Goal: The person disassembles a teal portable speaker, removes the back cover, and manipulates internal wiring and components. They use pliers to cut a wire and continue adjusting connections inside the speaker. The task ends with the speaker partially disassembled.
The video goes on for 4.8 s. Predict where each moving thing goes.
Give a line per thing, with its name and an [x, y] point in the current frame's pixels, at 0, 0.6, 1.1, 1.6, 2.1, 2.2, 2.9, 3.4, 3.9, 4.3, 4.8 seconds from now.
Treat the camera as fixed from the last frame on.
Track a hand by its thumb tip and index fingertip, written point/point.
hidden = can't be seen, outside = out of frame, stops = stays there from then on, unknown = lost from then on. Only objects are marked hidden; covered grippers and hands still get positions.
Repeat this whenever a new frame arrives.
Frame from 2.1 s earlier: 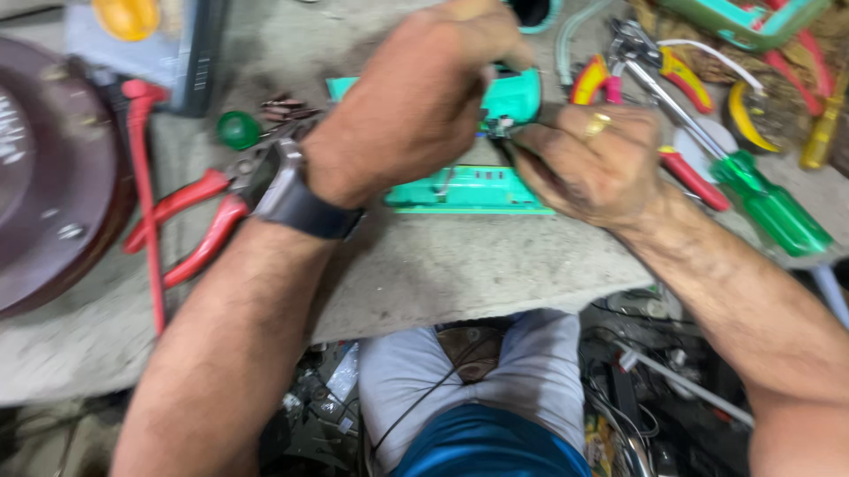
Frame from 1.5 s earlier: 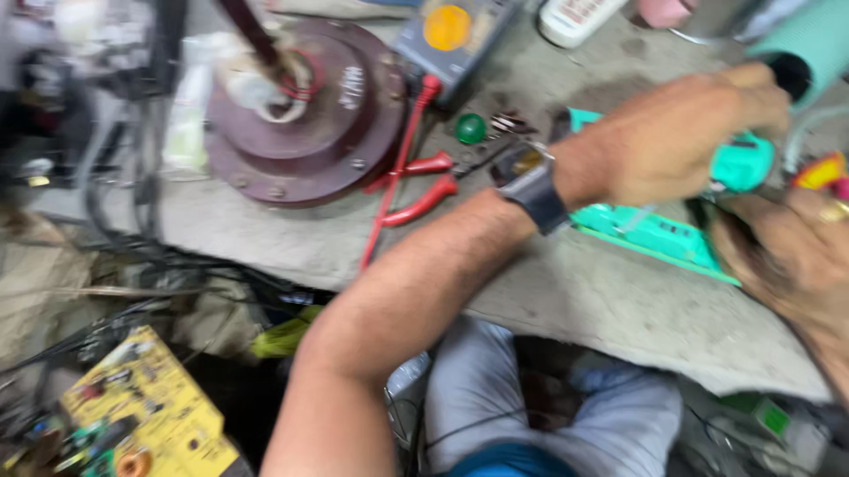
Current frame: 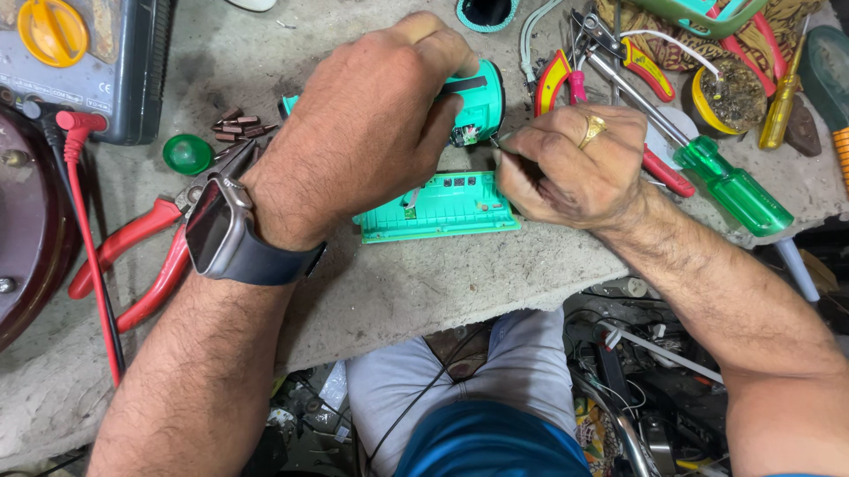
left hand: [450, 103]/[463, 73] [454, 106]/[467, 66] [448, 110]/[467, 91] [452, 116]/[467, 92] [449, 131]/[489, 110] [452, 141]/[495, 116] [476, 136]/[485, 120] [478, 138]/[482, 119] [473, 136]/[491, 107] [474, 140]/[483, 110] [481, 136]/[471, 126]
right hand: [504, 139]/[516, 142] [503, 148]/[513, 148] [500, 150]/[516, 150] [497, 161]/[507, 159] [501, 154]/[510, 156] [503, 153]/[513, 154] [508, 144]/[528, 136] [504, 145]/[512, 127] [514, 131]/[528, 119] [504, 137]/[521, 123] [518, 111]/[538, 99]

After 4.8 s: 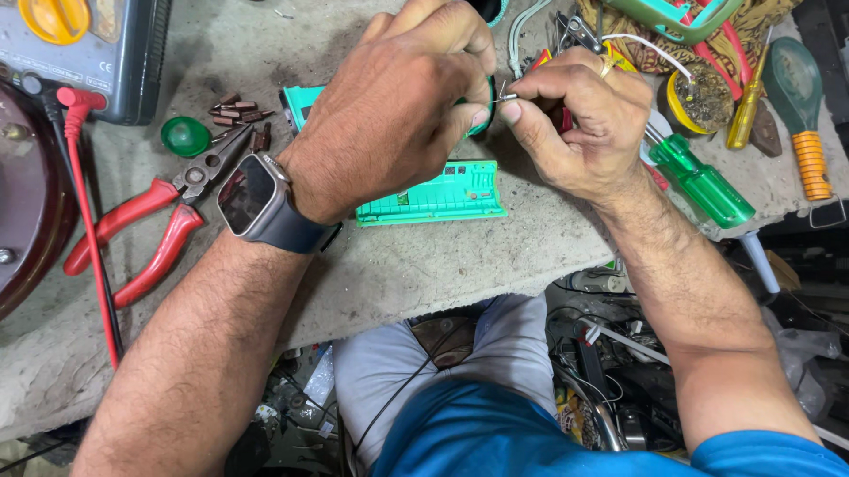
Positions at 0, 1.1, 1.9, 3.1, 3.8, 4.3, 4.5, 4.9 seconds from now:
teal portable speaker body: [390, 111] [382, 113] [382, 106] [384, 107] [389, 102] [390, 104] [396, 101] [404, 91]
left hand: [472, 123]/[463, 113] [434, 93]/[471, 68] [427, 92]/[443, 78] [440, 87]/[450, 68] [430, 142]/[411, 73] [432, 143]/[418, 75] [438, 140]/[421, 71] [441, 127]/[432, 52]
right hand: [507, 102]/[526, 90] [486, 142]/[498, 136] [476, 132]/[483, 123] [477, 148]/[476, 136] [497, 127]/[503, 118] [499, 132]/[495, 136] [496, 131]/[492, 139] [492, 125]/[489, 132]

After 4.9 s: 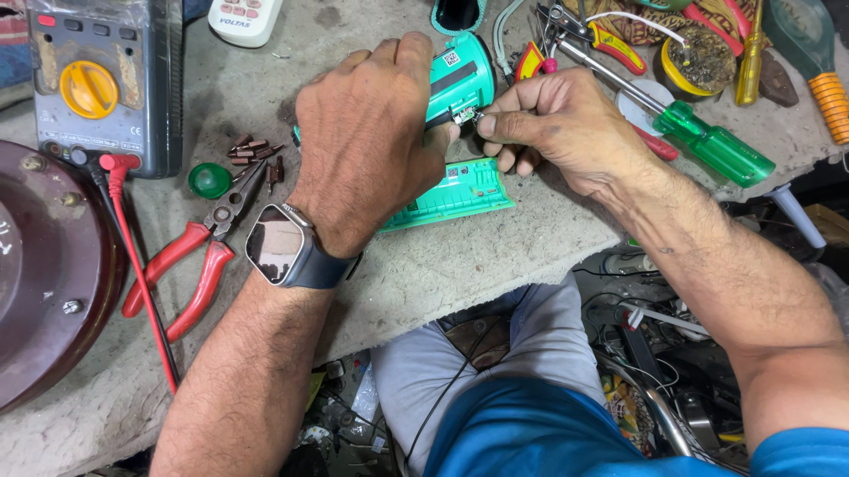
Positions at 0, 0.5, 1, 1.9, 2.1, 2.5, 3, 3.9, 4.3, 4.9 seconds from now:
left hand: [435, 133]/[414, 67] [438, 123]/[407, 47] [453, 136]/[432, 12] [451, 134]/[430, 10] [450, 134]/[433, 12] [452, 136]/[435, 16] [451, 132]/[433, 13] [458, 129]/[428, 26] stops
right hand: [485, 123]/[484, 130] [478, 115]/[473, 118] [475, 115]/[473, 122] [472, 111]/[475, 120] [471, 112]/[474, 120] [474, 112]/[479, 120] [471, 109]/[477, 118] [483, 105]/[478, 115] stops

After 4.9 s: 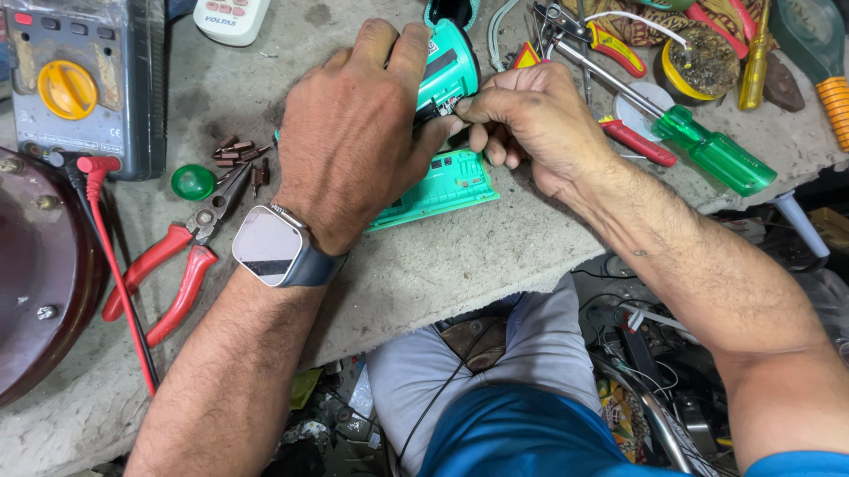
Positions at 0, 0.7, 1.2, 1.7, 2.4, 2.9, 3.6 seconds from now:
teal portable speaker body: [382, 102] [384, 102] [385, 107] [380, 105] [374, 97] [366, 91] [367, 91]
left hand: [445, 133]/[412, 32] [443, 131]/[415, 33] [447, 136]/[421, 41] [442, 135]/[414, 50] [426, 105]/[430, 59] [437, 110]/[437, 33] [415, 104]/[424, 16]
right hand: [468, 106]/[469, 123] [472, 106]/[471, 125] [479, 120]/[485, 125] [464, 133]/[466, 117] [458, 117]/[468, 103] [460, 91]/[464, 71] [462, 97]/[463, 24]

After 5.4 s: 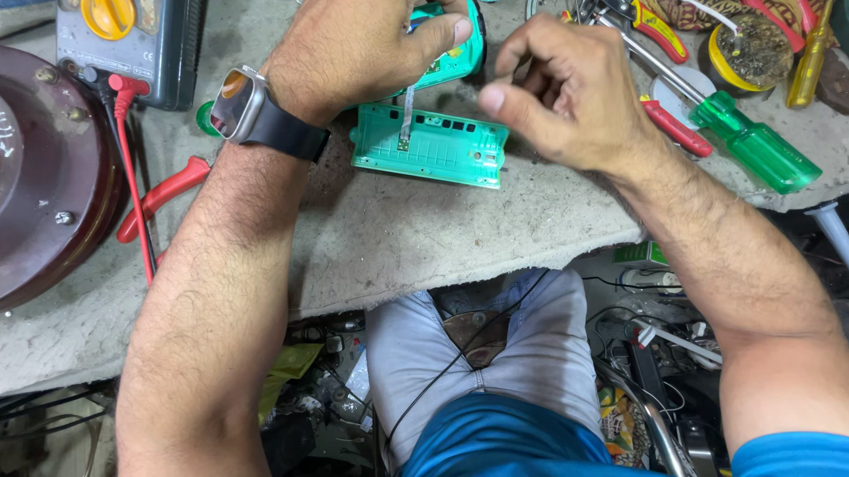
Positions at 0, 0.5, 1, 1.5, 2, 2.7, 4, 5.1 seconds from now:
teal portable speaker body: [391, 64] [392, 63] [391, 46] [384, 36] stops
teal speaker back cover: [428, 147] [431, 124] stops
left hand: [468, 33]/[457, 12] [461, 34]/[459, 23] outside outside outside outside outside outside
right hand: [486, 105]/[511, 82] [482, 63]/[497, 32] [456, 26]/outside [457, 17]/outside [460, 19]/outside [448, 18]/outside outside outside

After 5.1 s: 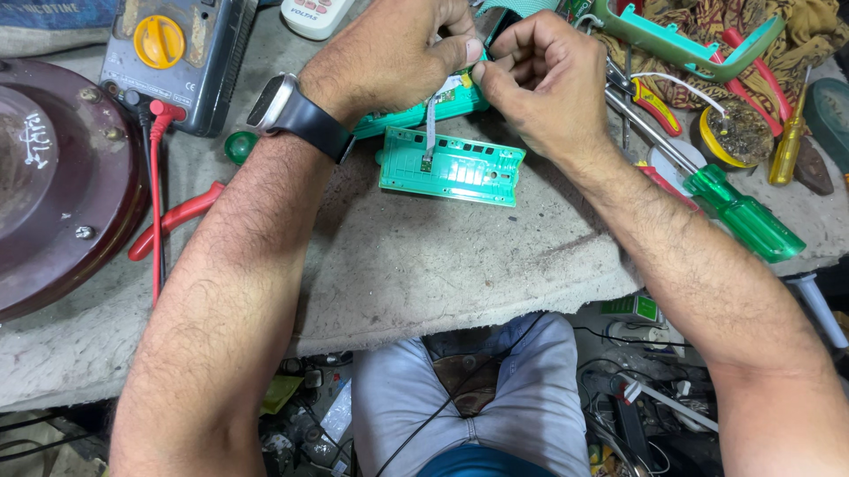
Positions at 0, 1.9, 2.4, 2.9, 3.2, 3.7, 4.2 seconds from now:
teal portable speaker body: [411, 90] [433, 99] [422, 104] [419, 101] [420, 97] [414, 98] [411, 97]
yellow and red wire cutters: [624, 93] [624, 93] [642, 126] [663, 163] [676, 186] [693, 178] [531, 164]
left hand: [494, 45]/[478, 52] [507, 56]/[496, 51] [505, 58]/[482, 57] [509, 52]/[484, 57] [504, 55]/[482, 54] [495, 55]/[477, 48] [481, 58]/[465, 55]
right hand: [473, 61]/[492, 50] [675, 8]/[687, 43] unknown

